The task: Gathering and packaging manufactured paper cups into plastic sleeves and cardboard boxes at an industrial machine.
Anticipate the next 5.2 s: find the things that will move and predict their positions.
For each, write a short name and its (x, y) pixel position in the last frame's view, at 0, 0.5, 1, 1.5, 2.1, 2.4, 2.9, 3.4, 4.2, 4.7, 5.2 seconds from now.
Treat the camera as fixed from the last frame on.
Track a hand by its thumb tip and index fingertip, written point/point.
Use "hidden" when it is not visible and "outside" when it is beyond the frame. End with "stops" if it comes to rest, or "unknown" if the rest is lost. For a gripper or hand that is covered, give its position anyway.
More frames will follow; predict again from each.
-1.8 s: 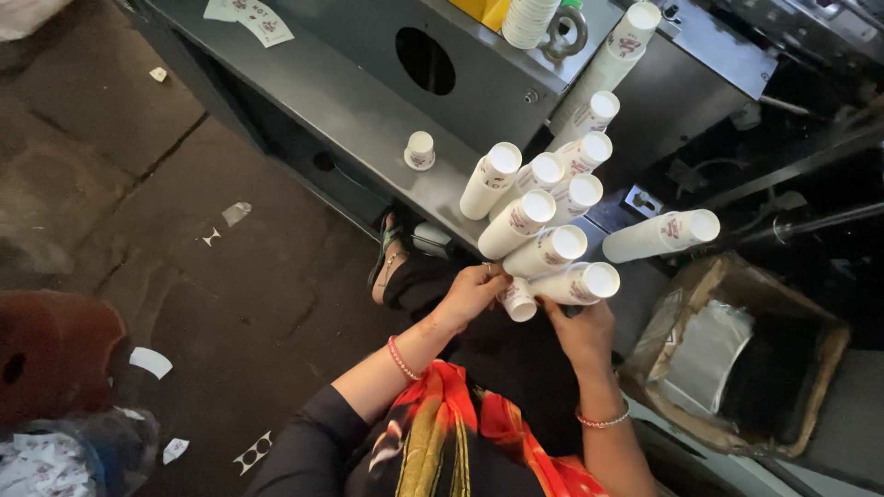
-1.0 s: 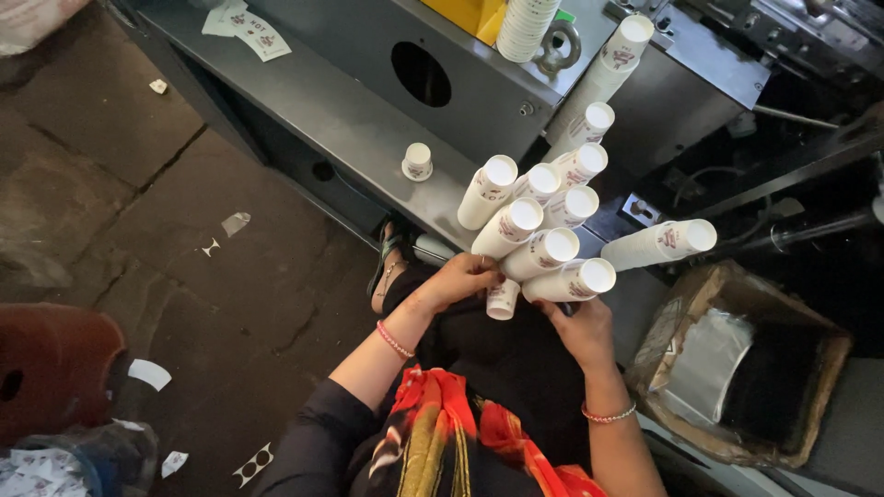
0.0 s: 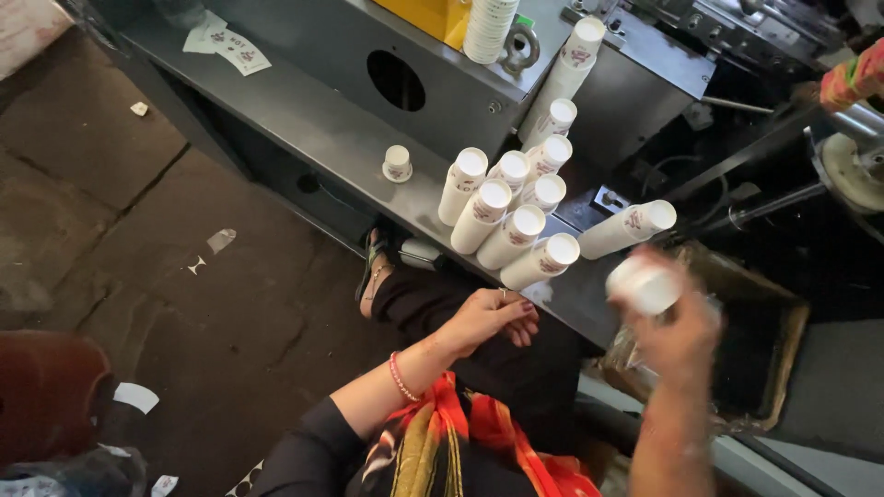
tall stack of paper cups: (626, 231) (608, 256) (573, 293) (573, 299) (580, 290) (587, 288) stops
clear plastic sleeve: hidden hidden hidden hidden hidden hidden (672, 295) (640, 370) (587, 397) (600, 412) (579, 384)
left hand: (527, 304)/(533, 319) (511, 305)/(515, 321) (524, 318)/(536, 311) (539, 325)/(564, 310) (544, 317)/(573, 301) (538, 320)/(560, 303) (534, 326)/(549, 314) (633, 347)/(636, 340) (580, 350)/(574, 354) (578, 368)/(577, 367) (573, 396)/(570, 389)
right hand: (608, 293)/(640, 256) (598, 264)/(622, 236) (577, 315)/(593, 269) (586, 313)/(597, 293) (584, 295)/(597, 282) (632, 292)/(641, 278) (660, 320)/(661, 315) (673, 366)/(679, 363) (607, 396)/(593, 392) (620, 369)/(607, 382) (569, 325)/(571, 328)

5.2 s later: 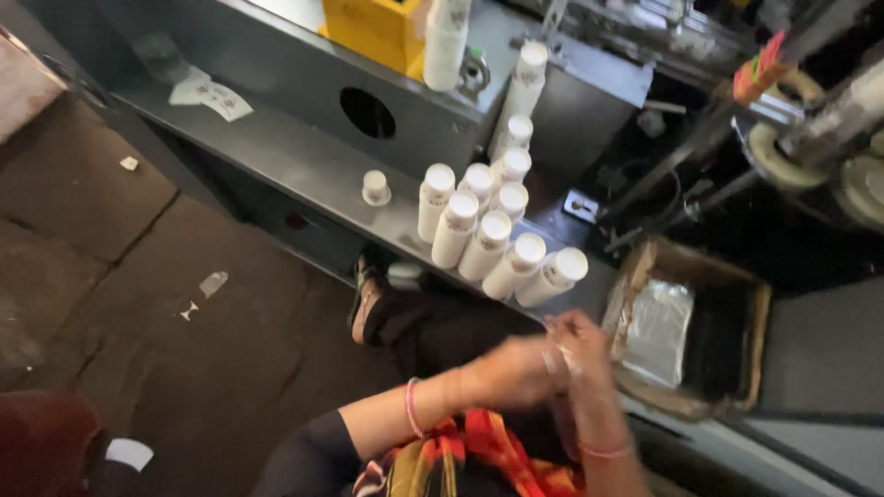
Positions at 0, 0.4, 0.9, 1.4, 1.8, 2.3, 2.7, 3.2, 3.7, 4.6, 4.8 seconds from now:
tall stack of paper cups: (551, 279) (561, 291) (527, 394) (528, 400) outside hidden hidden hidden hidden hidden hidden
clear plastic sleeve: (566, 380) (593, 301) (524, 394) (516, 401) outside hidden hidden hidden hidden hidden hidden
clear plastic sleeve: hidden hidden hidden hidden hidden hidden (652, 291) (625, 343) (551, 391) (535, 386) (551, 378)
left hand: (560, 390)/(556, 383) (525, 298)/(533, 292) (544, 300)/(548, 295) (565, 380)/(563, 364) (560, 323)/(562, 322) (539, 322)/(540, 319) (561, 331)/(560, 327) (607, 342)/(608, 328) (532, 347)/(516, 354) (512, 365)/(517, 359) (515, 362)/(542, 347)
right hand: (554, 326)/(556, 328) (560, 294)/(577, 277) (566, 332)/(558, 322) (556, 406)/(570, 382) (694, 448)/(697, 445) (631, 323)/(625, 310) (630, 321)/(625, 316) (642, 354)/(634, 350) (540, 227)/(542, 211) (591, 303)/(598, 287) (577, 352)/(574, 325)

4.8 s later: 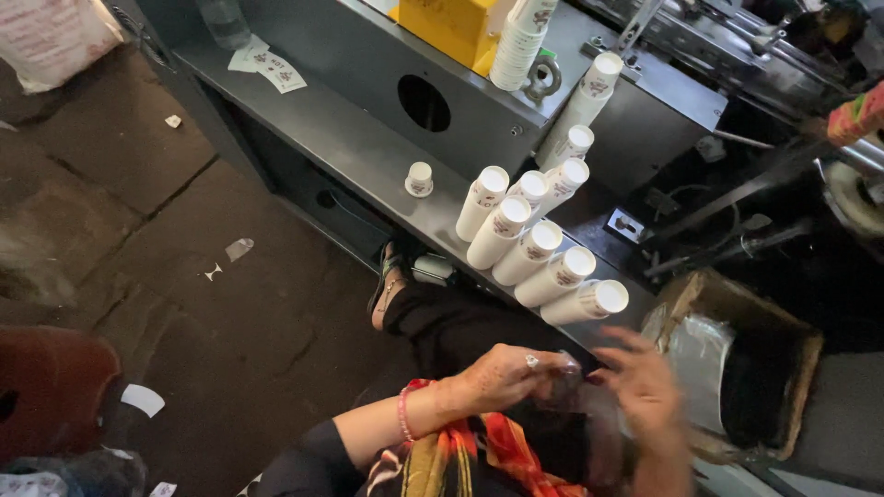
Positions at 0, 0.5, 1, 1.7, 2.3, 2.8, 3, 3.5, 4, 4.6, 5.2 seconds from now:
tall stack of paper cups: (583, 302) (583, 302) (583, 302) (526, 370) (548, 433) outside hidden hidden hidden hidden hidden
clear plastic sleeve: (577, 400) (576, 405) (613, 339) (519, 382) (544, 429) outside hidden hidden hidden hidden hidden
clear plastic sleeve: hidden hidden hidden hidden hidden hidden hidden (678, 336) (617, 414) (584, 423) (604, 325)
left hand: (541, 380)/(570, 367) (559, 366)/(549, 384) (572, 323)/(582, 322) (526, 321)/(529, 315) (588, 424)/(586, 393) (567, 352)/(570, 352) (576, 365)/(579, 367) (567, 350)/(570, 353) (612, 381)/(611, 379) (577, 356)/(579, 365) (557, 304)/(571, 304)
right hand: (605, 376)/(605, 349) (578, 389)/(582, 384) (642, 317)/(637, 324) (568, 314)/(566, 307) (630, 377)/(635, 377) outside (687, 386)/(683, 373) (692, 360)/(682, 348) (626, 403)/(622, 397) (614, 365)/(599, 365) (626, 291)/(619, 295)

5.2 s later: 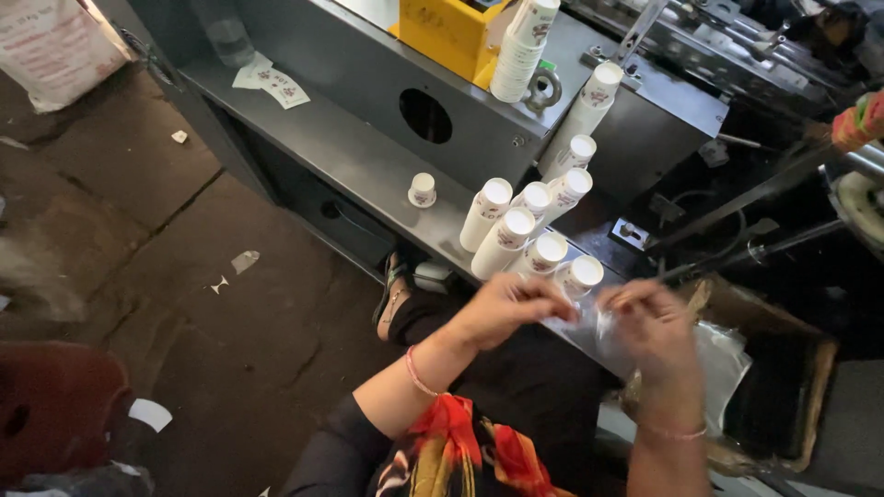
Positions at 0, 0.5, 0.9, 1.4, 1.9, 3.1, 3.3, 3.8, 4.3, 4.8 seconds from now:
tall stack of paper cups: (576, 277) (543, 350) (539, 413) (578, 428) hidden hidden hidden hidden hidden hidden
tall stack of paper cups: (565, 193) (565, 193) (565, 193) (565, 193) (565, 193) (565, 193) (555, 173) (570, 279) (554, 277) (551, 274)
clear plastic sleeve: (601, 329) (551, 357) (535, 411) (559, 427) hidden hidden hidden hidden hidden hidden
clear plastic sleeve: hidden hidden hidden hidden hidden (558, 396) (534, 385) (533, 399) (528, 394) (542, 391)
left hand: (553, 309)/(567, 308) (518, 327)/(523, 319) (559, 326)/(564, 323) (600, 415)/(600, 388) (571, 353)/(574, 355) (533, 324)/(518, 333) (509, 318)/(504, 327) (525, 340)/(511, 341) (526, 353)/(531, 346) (524, 333)/(540, 325)
right hand: (623, 294)/(616, 298) (568, 305)/(566, 294) (567, 363)/(560, 352) (587, 434)/(608, 421) (680, 354)/(668, 351) (570, 229)/(584, 210) (546, 197)/(564, 163) (561, 309)/(581, 274) (540, 301)/(564, 287) (571, 339)/(568, 321)

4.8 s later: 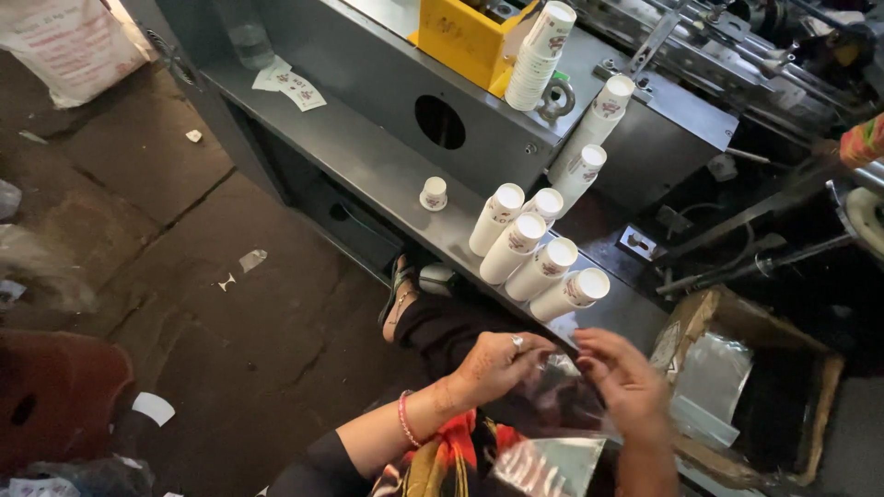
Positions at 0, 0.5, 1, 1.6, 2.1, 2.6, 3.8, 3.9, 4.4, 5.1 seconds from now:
tall stack of paper cups: (569, 294) (569, 294) (569, 294) (568, 327) (546, 384) (564, 439) (527, 417) stops
clear plastic sleeve: (555, 414) (561, 398) (559, 389) (576, 340) (539, 407) (565, 439) (528, 417) stops
left hand: (538, 354)/(554, 347) (545, 356)/(556, 350) (558, 403)/(553, 394) (533, 319)/(537, 325) (542, 331)/(545, 326) (587, 440)/(605, 365) (561, 365)/(569, 361) (561, 365)/(569, 358) (563, 369)/(573, 360) (559, 354)/(567, 349)
right hand: (586, 362)/(583, 344) (579, 376)/(575, 380) (555, 355)/(554, 361) (575, 314)/(576, 313) (585, 337)/(584, 331) (635, 358)/(641, 353) (586, 387)/(594, 371) (583, 391)/(592, 373) (589, 392)/(598, 377) (576, 393)/(593, 362)

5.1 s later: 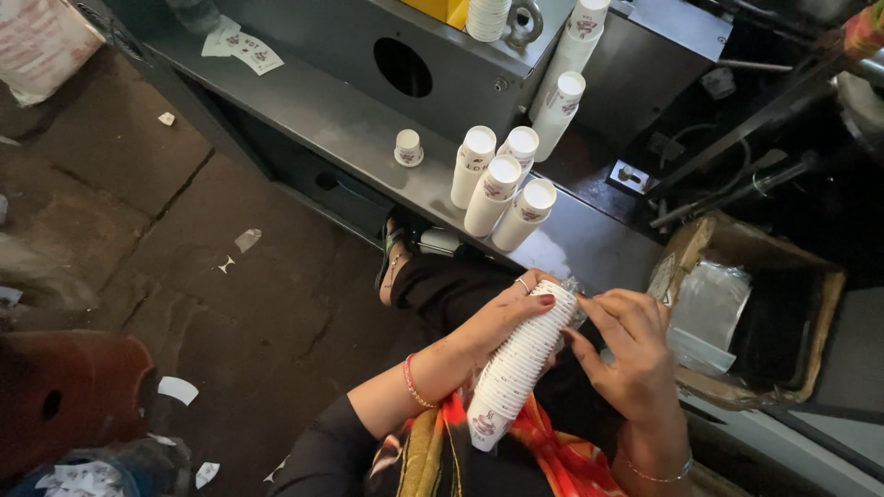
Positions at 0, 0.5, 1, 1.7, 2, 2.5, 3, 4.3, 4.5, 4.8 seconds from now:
tall stack of paper cups: (521, 362) (521, 360) (520, 355) (520, 348) (521, 345) (525, 340) (525, 335) (538, 365) (534, 380) (739, 488)
clear plastic sleeve: (521, 362) (521, 360) (520, 355) (520, 348) (521, 345) (525, 340) (525, 335) (538, 365) (534, 380) (739, 488)
left hand: (547, 297)/(557, 291) (548, 293)/(558, 286) (546, 287)/(552, 282) (544, 278)/(552, 271) (545, 275)/(552, 268) (545, 269)/(552, 258) (545, 264)/(550, 256) (570, 306)/(569, 301) (607, 366)/(595, 351) (591, 327)/(587, 322)
right hand: (567, 335)/(581, 301) (563, 336)/(578, 296) (556, 339)/(574, 292) (550, 345)/(562, 298) (552, 352)/(564, 302) (550, 351)/(559, 306) (549, 359)/(558, 311) (583, 328)/(592, 299) (571, 383)/(583, 343) (761, 480)/(765, 460)

